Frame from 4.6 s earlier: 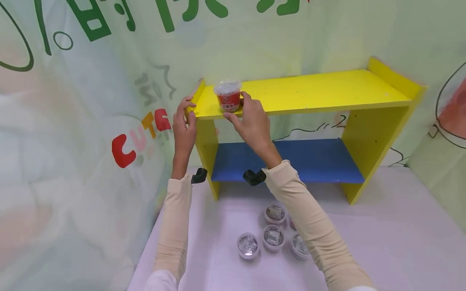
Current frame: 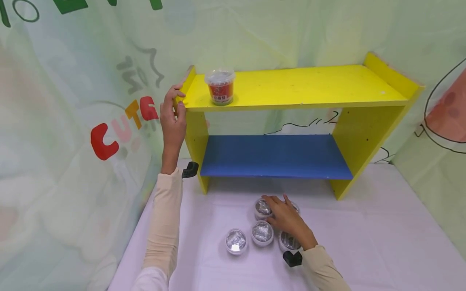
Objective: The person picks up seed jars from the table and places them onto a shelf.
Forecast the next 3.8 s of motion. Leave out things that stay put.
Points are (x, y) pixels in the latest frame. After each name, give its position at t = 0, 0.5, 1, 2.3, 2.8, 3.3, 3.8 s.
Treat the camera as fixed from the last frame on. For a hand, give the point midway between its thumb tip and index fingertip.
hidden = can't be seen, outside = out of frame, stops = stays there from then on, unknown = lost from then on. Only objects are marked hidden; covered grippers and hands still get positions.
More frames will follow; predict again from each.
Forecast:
clear seed jar with red label: (264, 209) (263, 209) (265, 205) (262, 201) (263, 198) stops
right hand: (275, 207) (274, 207) (276, 201) (272, 197) (273, 193) stops

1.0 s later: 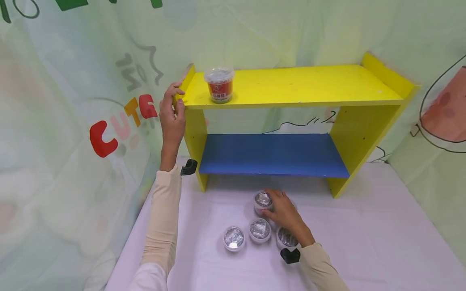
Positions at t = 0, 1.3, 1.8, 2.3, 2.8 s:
clear seed jar with red label: (263, 203) (260, 199) (261, 196) (264, 193) (263, 193)
right hand: (274, 199) (270, 195) (271, 191) stops

